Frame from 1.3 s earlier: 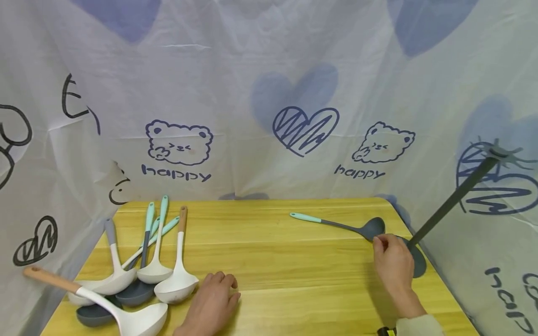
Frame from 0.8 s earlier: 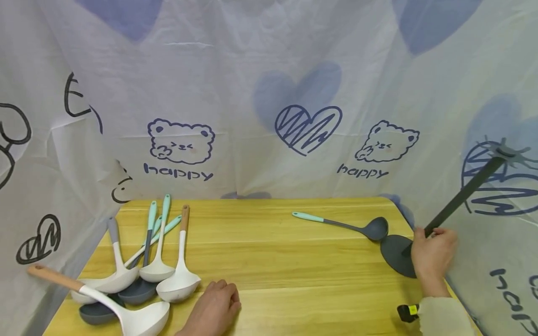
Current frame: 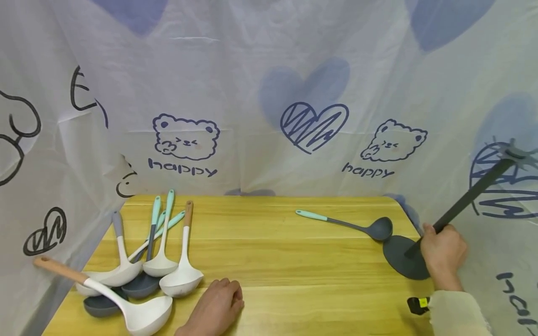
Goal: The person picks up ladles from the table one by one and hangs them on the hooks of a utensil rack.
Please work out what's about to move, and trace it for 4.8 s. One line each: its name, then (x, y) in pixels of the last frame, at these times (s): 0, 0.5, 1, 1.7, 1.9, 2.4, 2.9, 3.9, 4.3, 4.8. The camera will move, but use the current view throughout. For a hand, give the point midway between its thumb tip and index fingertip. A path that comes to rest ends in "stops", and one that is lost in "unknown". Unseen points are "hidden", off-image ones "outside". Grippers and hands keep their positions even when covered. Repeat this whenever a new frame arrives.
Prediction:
dark gray utensil rack: (446, 219) (433, 226) (405, 226) (340, 218) (326, 215) (299, 214) (278, 211) stops
left hand: (242, 295) (240, 291) (240, 293) (239, 294) (239, 294) (241, 294) (240, 294) (248, 269) (262, 243) (278, 225)
right hand: (425, 226) (412, 233) (383, 233) (324, 227) (310, 227) (287, 225) (268, 224) (268, 224) (284, 213) (314, 206)

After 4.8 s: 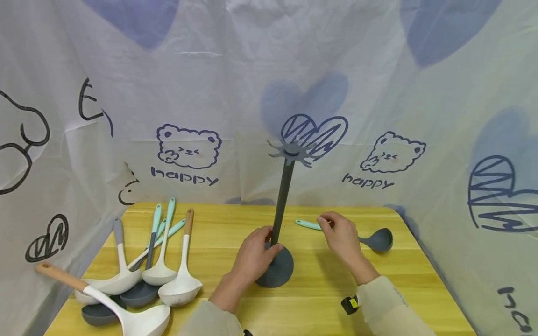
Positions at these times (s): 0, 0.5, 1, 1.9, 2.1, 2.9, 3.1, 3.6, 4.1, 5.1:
dark ladle with mint handle: (358, 238) (358, 238) (358, 238) (348, 233) (349, 234) (342, 214) (338, 204) (339, 197) (324, 216) (308, 228)
right hand: (314, 215) (320, 214) (324, 214) (337, 231) (340, 233) (335, 215) (333, 205) (331, 203) (318, 223) (303, 236)

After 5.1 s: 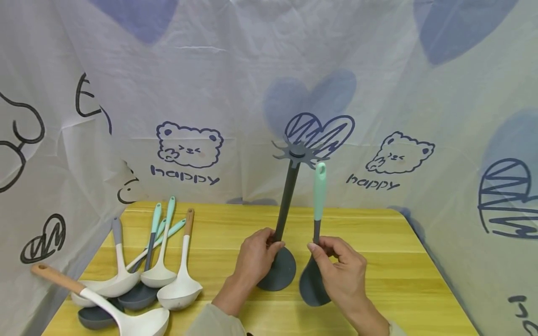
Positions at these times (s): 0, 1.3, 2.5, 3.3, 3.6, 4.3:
dark ladle with mint handle: (316, 237) (309, 234) (300, 227) (295, 224) stops
left hand: (279, 236) (279, 237) (279, 237) (273, 235) (261, 237) (221, 238)
right hand: (307, 240) (301, 236) (293, 229) (295, 218) (297, 207) (278, 215)

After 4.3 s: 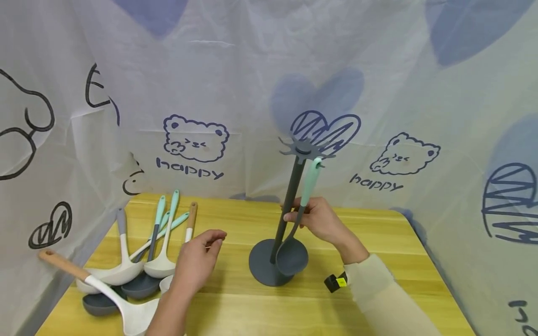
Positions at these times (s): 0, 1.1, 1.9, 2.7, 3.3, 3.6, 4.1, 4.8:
white ladle with wooden handle: (187, 245) (187, 245) (187, 245) (187, 245) (187, 245) (188, 254) (189, 253) (220, 213)
left hand: (225, 233) (175, 219) (189, 227) (191, 231) (191, 234) (193, 234) (194, 234) (217, 203)

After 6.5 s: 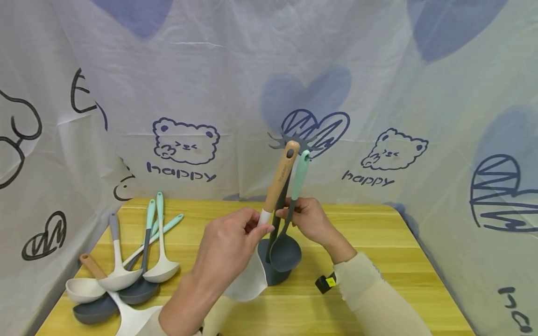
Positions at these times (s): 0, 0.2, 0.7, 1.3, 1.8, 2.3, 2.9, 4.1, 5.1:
white ladle with wooden handle: (263, 226) (263, 223) (266, 219) (268, 213) stops
left hand: (266, 224) (266, 222) (267, 217) (269, 214) (271, 214) (255, 204) (198, 207) (173, 229) (160, 224)

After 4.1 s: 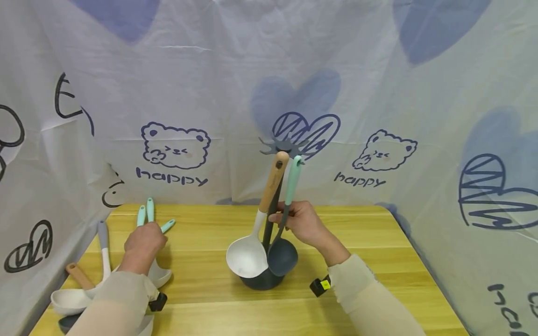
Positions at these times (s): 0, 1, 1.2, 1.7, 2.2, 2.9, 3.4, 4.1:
white ladle with mint handle: (152, 247) (152, 247) (153, 246) (152, 246) (155, 244) (178, 217) (209, 212) (221, 209)
left hand: (164, 235) (150, 229) (150, 228) (151, 231) (159, 238) (185, 214) (216, 212) (229, 213)

